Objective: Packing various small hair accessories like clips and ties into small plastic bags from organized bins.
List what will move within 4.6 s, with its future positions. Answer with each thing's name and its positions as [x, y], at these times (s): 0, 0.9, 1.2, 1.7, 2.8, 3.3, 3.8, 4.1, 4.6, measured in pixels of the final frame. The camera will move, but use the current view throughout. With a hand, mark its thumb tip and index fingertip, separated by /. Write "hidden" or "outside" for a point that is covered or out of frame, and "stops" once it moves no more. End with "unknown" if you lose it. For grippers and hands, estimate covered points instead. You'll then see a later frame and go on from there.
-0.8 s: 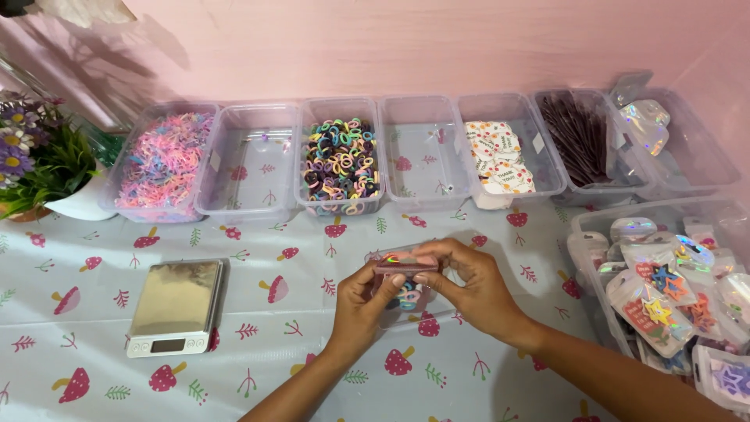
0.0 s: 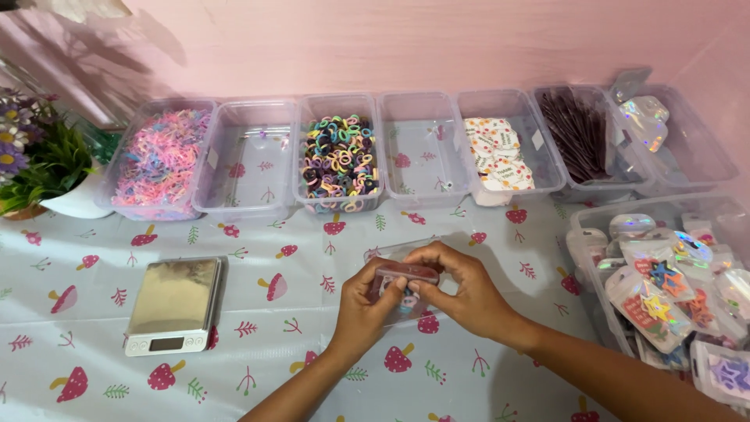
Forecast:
pink pouch filled with hair ties: [405, 288] [728, 318] [692, 283] hidden [697, 330] stops
empty pink zip pouch: hidden hidden hidden hidden [395, 270] [410, 274] [393, 296] [392, 303] [396, 304]
left hand: [404, 278]/[409, 276] [400, 284]/[404, 263] [398, 283]/[403, 262] [390, 278]/[396, 262] [384, 274]/[371, 237] [392, 276]/[399, 264] [400, 280]/[376, 231] [383, 264]/[426, 265] [386, 271]/[427, 299]
right hand: [414, 281]/[405, 265] [686, 261]/[676, 248] [636, 270]/[633, 253] [613, 147]/[619, 133] [408, 266]/[400, 237] [424, 247]/[415, 262] [409, 279]/[411, 281] [403, 285]/[407, 286] [399, 293]/[401, 290]

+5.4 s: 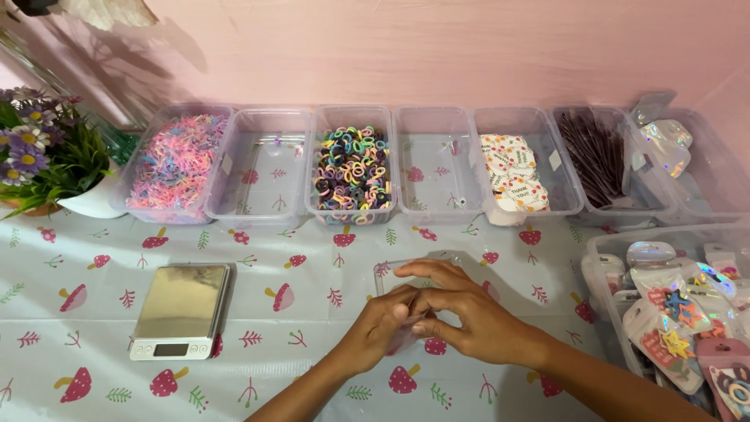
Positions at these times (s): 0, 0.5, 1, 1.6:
empty pink zip pouch: [404, 326] [412, 311] [346, 266] [320, 260]
left hand: [404, 304]/[428, 321] [406, 300]/[435, 287] [318, 246]/[357, 239] [285, 242]/[322, 230]
right hand: [412, 327]/[414, 326] [412, 316]/[408, 316] [421, 271]/[401, 245] [364, 203]/[340, 177]

